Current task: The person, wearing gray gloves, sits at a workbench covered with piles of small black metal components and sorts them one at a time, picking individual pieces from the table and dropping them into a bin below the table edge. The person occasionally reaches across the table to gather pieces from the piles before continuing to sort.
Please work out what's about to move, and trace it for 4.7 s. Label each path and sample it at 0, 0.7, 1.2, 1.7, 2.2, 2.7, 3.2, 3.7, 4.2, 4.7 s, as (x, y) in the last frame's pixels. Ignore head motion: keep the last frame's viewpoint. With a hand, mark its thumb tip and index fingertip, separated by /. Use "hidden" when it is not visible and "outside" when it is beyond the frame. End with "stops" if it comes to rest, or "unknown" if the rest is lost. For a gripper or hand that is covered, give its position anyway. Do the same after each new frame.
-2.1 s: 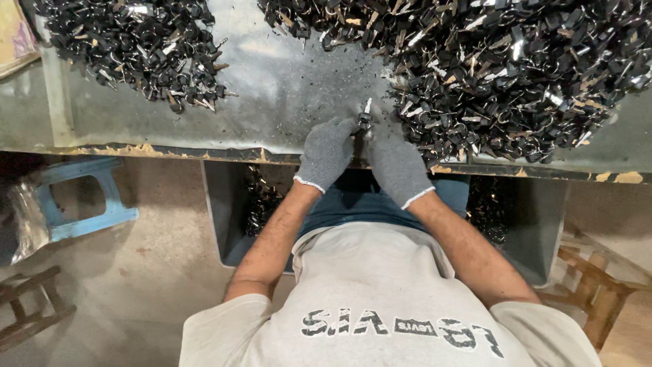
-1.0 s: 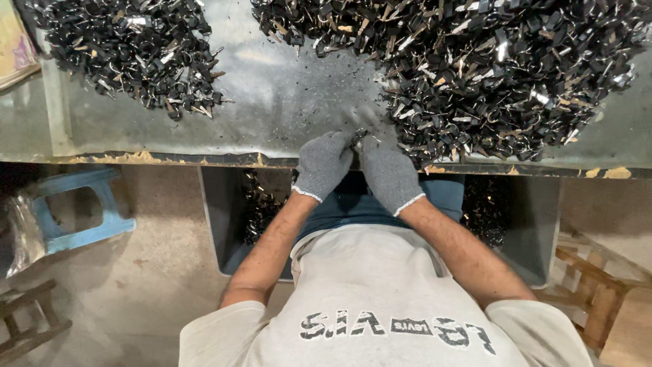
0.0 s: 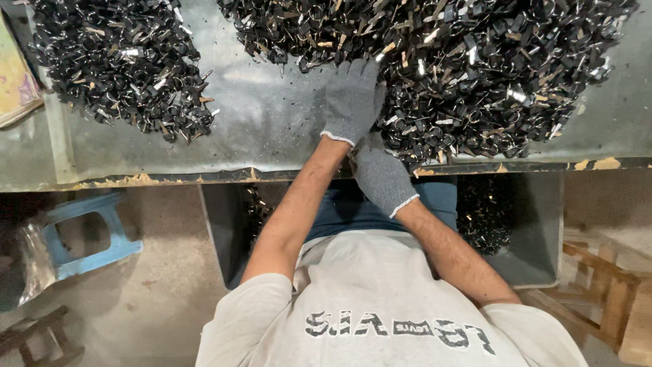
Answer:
black-headed key set: hidden (340, 136) (344, 135) (346, 134) (347, 130) (349, 133) (345, 147) (345, 144) (333, 139) (326, 137)
left hand: (381, 85)/(374, 65) (333, 150)/(333, 137) (338, 152)/(337, 144) (336, 151)/(338, 140) (335, 154)/(337, 137) (335, 152)/(340, 139) (336, 157)/(331, 152) (332, 160)/(335, 144) (318, 150)/(314, 142) (323, 146)/(313, 124)
right hand: (356, 160)/(367, 141) (350, 159)/(355, 144) (359, 159)/(361, 134) (358, 153)/(360, 142) (360, 160)/(359, 146) (347, 163)/(351, 154) (356, 163)/(352, 125) (352, 166)/(355, 160) (345, 164)/(349, 138) (353, 169)/(356, 156)

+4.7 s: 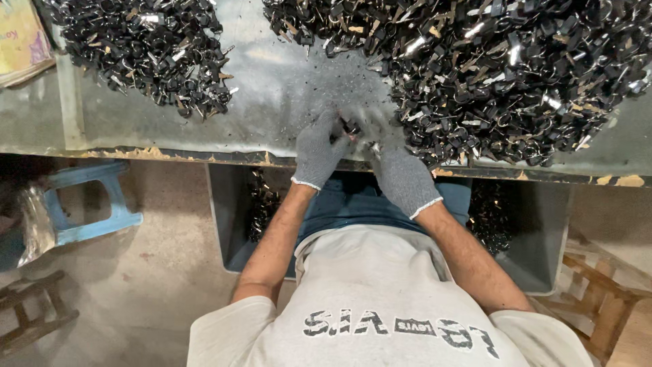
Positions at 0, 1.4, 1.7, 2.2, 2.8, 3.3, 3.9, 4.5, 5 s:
black-headed key set: (349, 127) (357, 129) (361, 141) (365, 134) (187, 136) stops
left hand: (348, 137)/(340, 113) (345, 148)/(348, 133) (349, 150)/(346, 144) (354, 149)/(348, 146) (391, 97)/(390, 88) (353, 136)/(351, 125) (355, 137)/(359, 127) (354, 141)/(357, 129) (353, 144)/(360, 127)
right hand: (375, 163)/(380, 150) (362, 152)/(364, 134) (367, 158)/(355, 127) (373, 156)/(376, 144) (380, 164)/(384, 147) (370, 145)/(375, 118) (377, 150)/(377, 127) (374, 147)/(381, 130) (364, 153)/(369, 131)

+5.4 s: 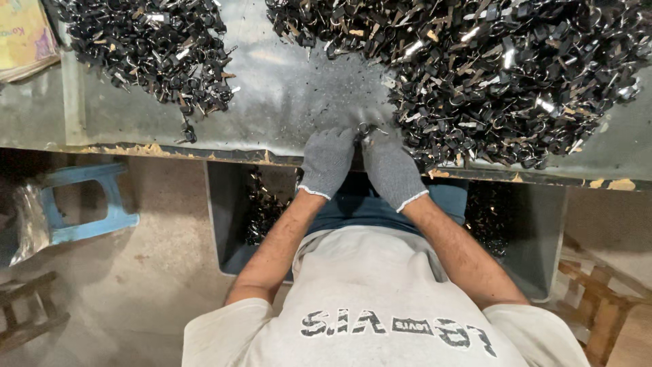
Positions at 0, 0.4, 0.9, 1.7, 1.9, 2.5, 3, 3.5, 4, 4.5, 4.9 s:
black-headed key set: hidden hidden hidden hidden (365, 129) (356, 129) (357, 129) (248, 103) (232, 88) stops
left hand: (350, 143)/(350, 134) (347, 143)/(349, 127) (349, 143)/(354, 125) (361, 125)/(380, 111) (359, 127)/(361, 112) (347, 138)/(348, 127) (349, 137)/(350, 127) (343, 92)/(342, 72) (368, 131)/(373, 119) (349, 134)/(351, 122) (352, 138)/(353, 131)
right hand: (372, 157)/(374, 141) (372, 148)/(376, 131) (367, 147)/(371, 136) (357, 170)/(364, 151) (367, 161)/(366, 128) (368, 142)/(373, 117) (366, 144)/(370, 123) (368, 149)/(373, 125) (388, 150)/(393, 130) (365, 143)/(370, 112) (369, 145)/(371, 119)

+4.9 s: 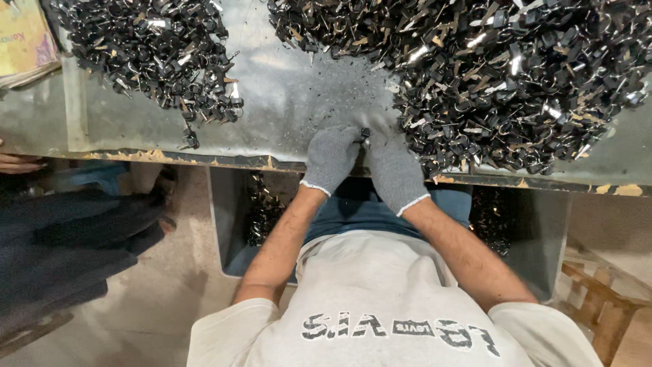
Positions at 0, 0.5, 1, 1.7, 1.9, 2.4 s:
left hand: (356, 146)/(357, 139) (360, 146)/(360, 140) (357, 151)/(365, 136) (358, 159)/(358, 151) (359, 157)/(356, 153) (353, 148)/(368, 127)
right hand: (373, 152)/(375, 126) (377, 156)/(383, 129) (374, 156)/(380, 129) (374, 165)/(376, 159) (379, 157)/(382, 145) (359, 186)/(367, 179)

